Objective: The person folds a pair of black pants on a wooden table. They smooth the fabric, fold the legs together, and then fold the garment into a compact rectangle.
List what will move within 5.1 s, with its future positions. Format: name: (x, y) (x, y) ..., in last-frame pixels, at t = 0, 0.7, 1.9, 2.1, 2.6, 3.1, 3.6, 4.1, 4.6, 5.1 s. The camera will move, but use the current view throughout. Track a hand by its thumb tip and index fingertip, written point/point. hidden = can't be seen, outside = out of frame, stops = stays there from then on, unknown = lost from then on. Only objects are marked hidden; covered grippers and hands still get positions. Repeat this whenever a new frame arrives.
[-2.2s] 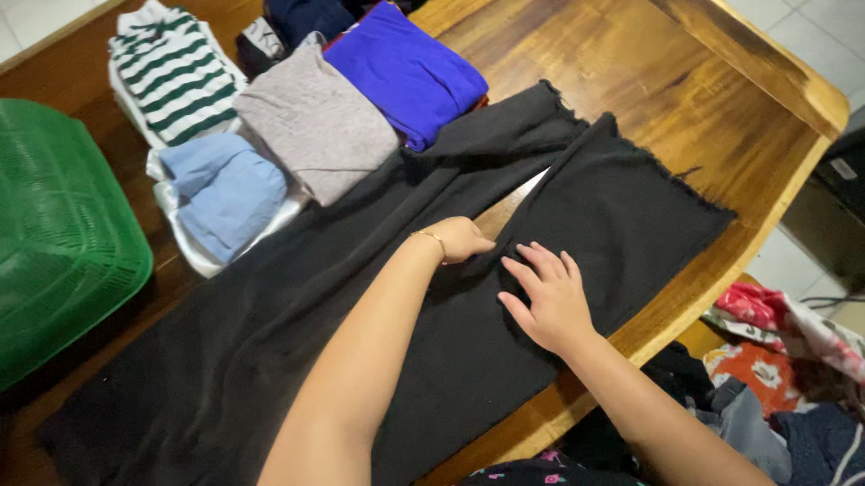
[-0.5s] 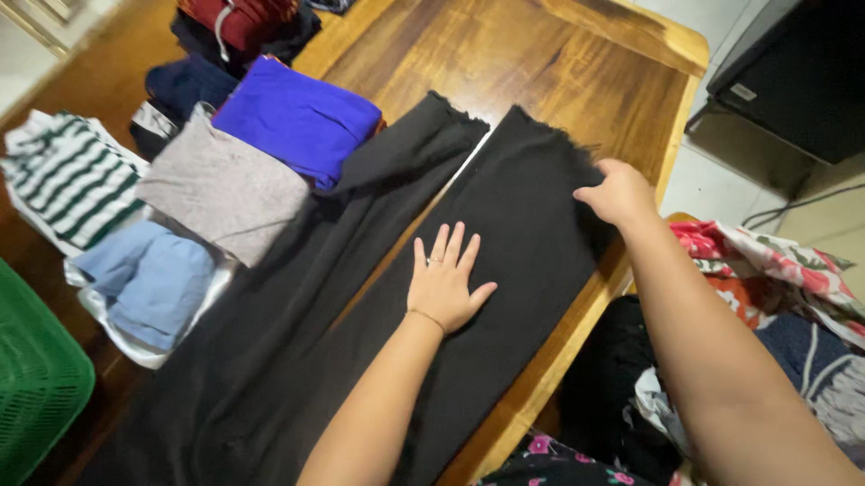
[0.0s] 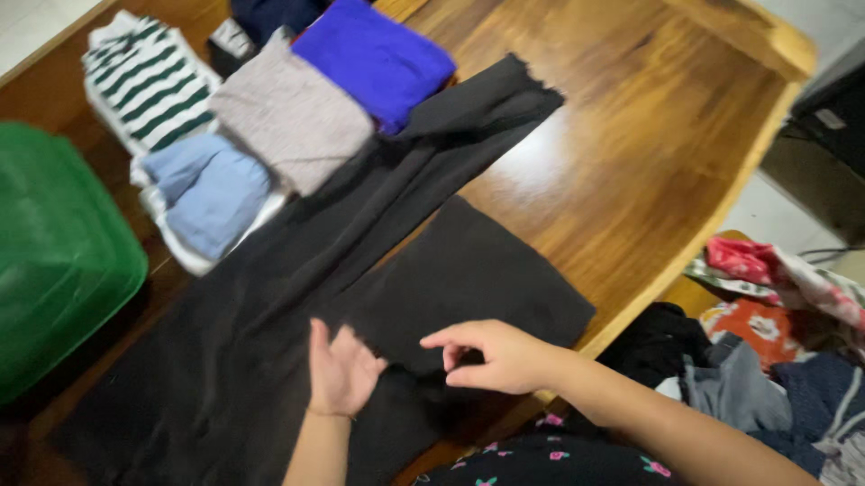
black pants: (304, 304) (309, 339) (311, 341) (306, 338) (310, 330) (319, 311) (348, 293) (373, 266) (374, 269) (337, 295)
left hand: (316, 317)/(377, 299) (383, 324)/(350, 292) (435, 329)/(417, 292) (441, 349)/(416, 306) (457, 342)/(434, 294) (422, 334)/(425, 291) (473, 203)/(463, 186) (504, 162)/(488, 153) (512, 241)/(494, 192) (470, 335)/(447, 282)
right hand: (452, 382)/(425, 351) (472, 291)/(472, 249) (528, 218)/(534, 213) (487, 270)/(502, 238) (517, 277)/(521, 253) (567, 349)/(555, 288) (603, 302)/(584, 287) (623, 286)/(614, 276) (513, 268)/(517, 221) (555, 243)/(573, 224)

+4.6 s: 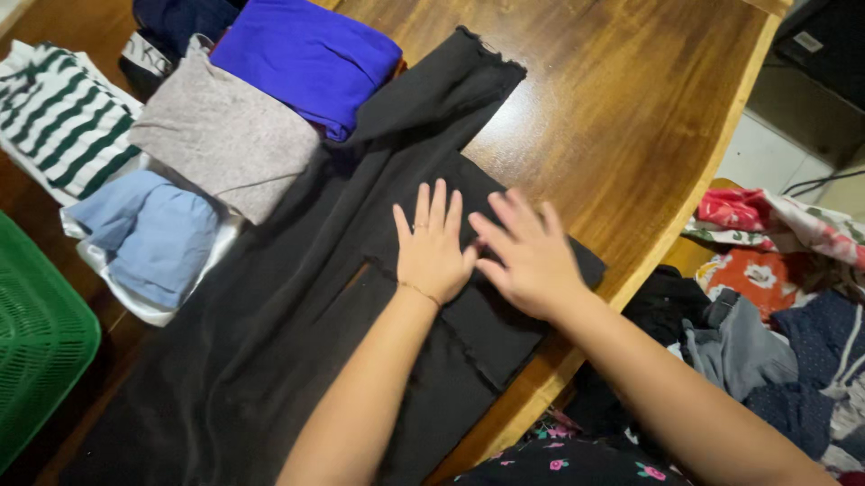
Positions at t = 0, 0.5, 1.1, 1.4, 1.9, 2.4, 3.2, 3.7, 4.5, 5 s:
black pants: (338, 290) (304, 321) (280, 383) (271, 387) (267, 383) (274, 384) (287, 384) (301, 376) (256, 444) (237, 474)
left hand: (481, 238)/(454, 189) (449, 343)/(418, 291) (321, 415)/(309, 384) (314, 402)/(278, 378) (347, 418)/(303, 388) (394, 436)/(322, 385) (395, 459)/(336, 411) (399, 444)/(346, 403) outside outside
right hand: (484, 269)/(481, 219) (526, 232)/(542, 209) outside/(338, 471) (379, 425)/(363, 405) (390, 364)/(371, 312) (357, 332)/(350, 278) (448, 328)/(447, 302) (449, 310)/(438, 286) outside outside

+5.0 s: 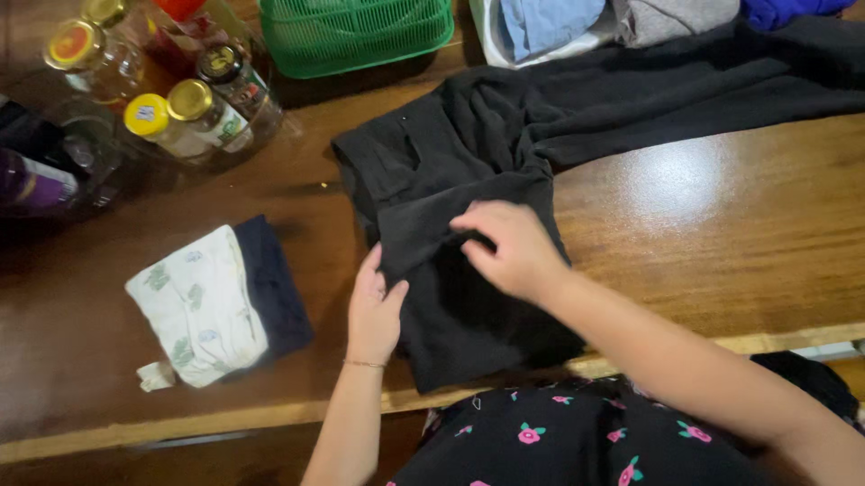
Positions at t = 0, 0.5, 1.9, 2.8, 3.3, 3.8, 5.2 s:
black pants: (480, 203) (469, 207) (476, 215) (458, 191) (464, 198) (465, 201) (499, 263)
left hand: (403, 284)/(383, 244) (420, 290)/(410, 257) (414, 225)/(404, 217) (543, 311)/(551, 247) (458, 314)/(475, 298) (386, 368)/(409, 319) (361, 294)/(361, 283)
right hand: (469, 249)/(461, 225) (506, 238)/(500, 208) (515, 202)/(515, 179) (484, 153)/(506, 139) (507, 201)/(512, 197) (578, 328)/(535, 294) (469, 222)/(482, 218)

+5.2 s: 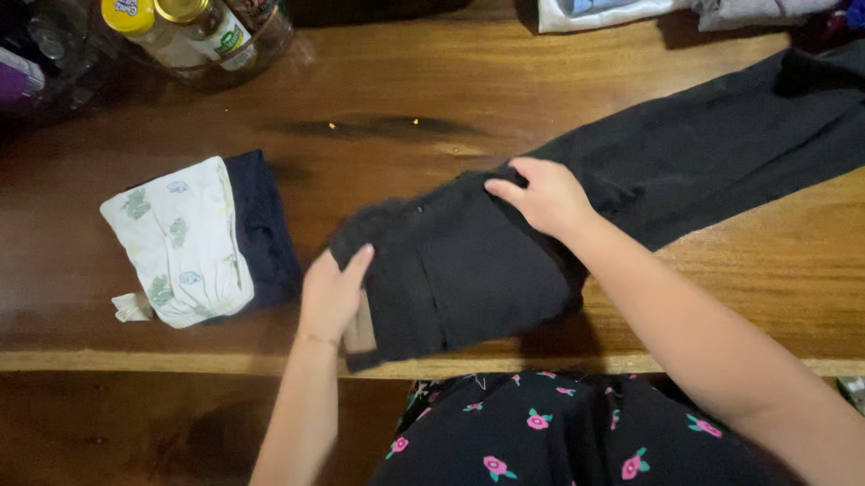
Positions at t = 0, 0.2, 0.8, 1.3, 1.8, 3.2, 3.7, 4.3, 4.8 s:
black pants: (520, 236) (512, 217) (577, 182) (567, 202) (561, 188) (593, 187) (636, 186) (667, 206) (700, 190)
left hand: (369, 251)/(368, 238) (353, 216)/(339, 210) (547, 264)/(553, 229) (550, 273)/(548, 270) (571, 263)/(580, 253) (565, 272)/(567, 266) (664, 230)/(665, 225) (722, 150)/(711, 142) (741, 114)/(724, 114)
right hand: (494, 187)/(508, 184) (535, 158)/(537, 144) (618, 251)/(618, 236) (531, 159)/(531, 131) (516, 113)/(526, 102) (685, 213)/(703, 203) (830, 210)/outside outside outside

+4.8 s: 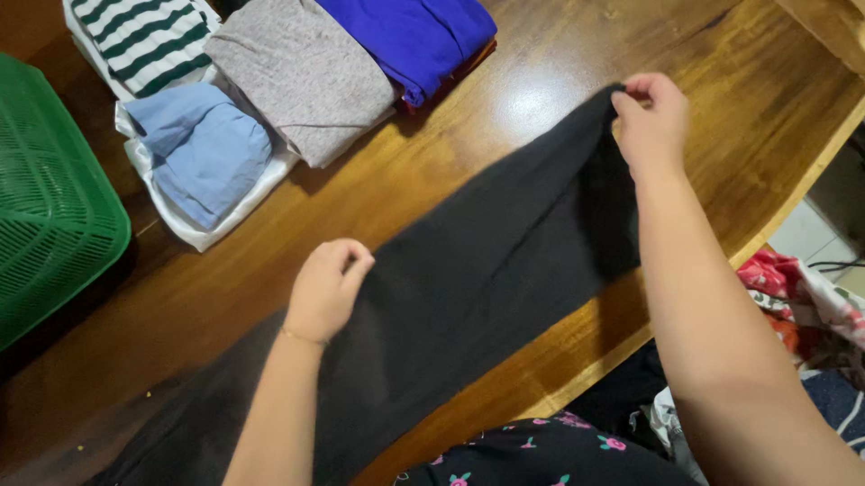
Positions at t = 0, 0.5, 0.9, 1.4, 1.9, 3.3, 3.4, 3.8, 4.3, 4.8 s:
black pants: (399, 317) (386, 297) (379, 316) (358, 329) (359, 332) (438, 333) (442, 330) (431, 323) (417, 340) (416, 381)
left hand: (369, 258)/(362, 260) (365, 230)/(351, 222) (342, 259)/(323, 236) (298, 295)/(283, 300) (294, 283)/(290, 278) (258, 413)/(223, 382) (260, 421)/(225, 389) (251, 481)/(197, 455) outside/(137, 462) (357, 459)/(321, 358)
right hand: (613, 93)/(619, 88) (536, 190)/(544, 152) (582, 193)/(609, 139) (437, 301)/(439, 243) (406, 347)/(398, 298) (460, 340)/(444, 297) (457, 334)/(445, 287) (329, 467)/(310, 416) (337, 410)/(334, 362) (445, 382)/(419, 339)

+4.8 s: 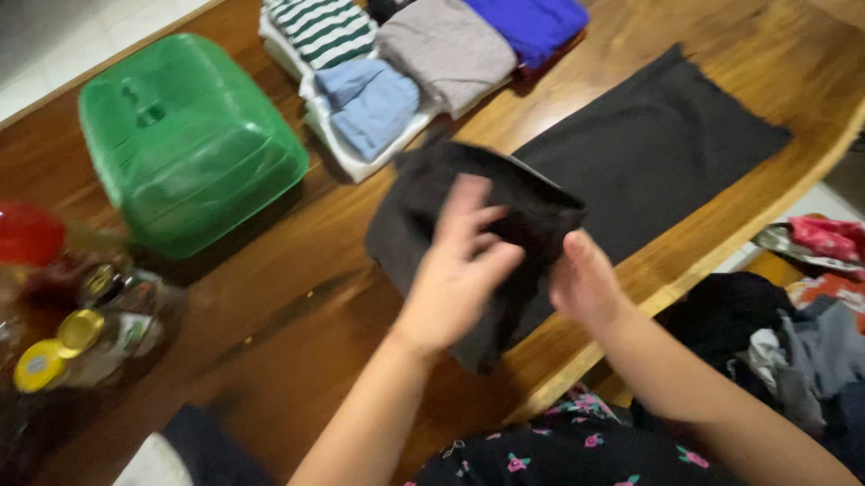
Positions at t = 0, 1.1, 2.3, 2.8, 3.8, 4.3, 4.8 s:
black pants: (547, 216) (551, 204) (576, 179) (559, 203) (518, 206) (497, 219) (471, 236)
left hand: (514, 255)/(478, 178) (387, 230)/(381, 233) (444, 192)/(428, 205) (365, 227)/(353, 240) (539, 228)/(522, 187) (542, 207)/(530, 185) (530, 208)/(496, 152)
right hand: (564, 235)/(532, 212) (587, 232)/(579, 199) (482, 174)/(486, 161) (454, 188)/(459, 179) (644, 152)/(672, 112) (610, 174)/(603, 134) (563, 191)/(549, 158)

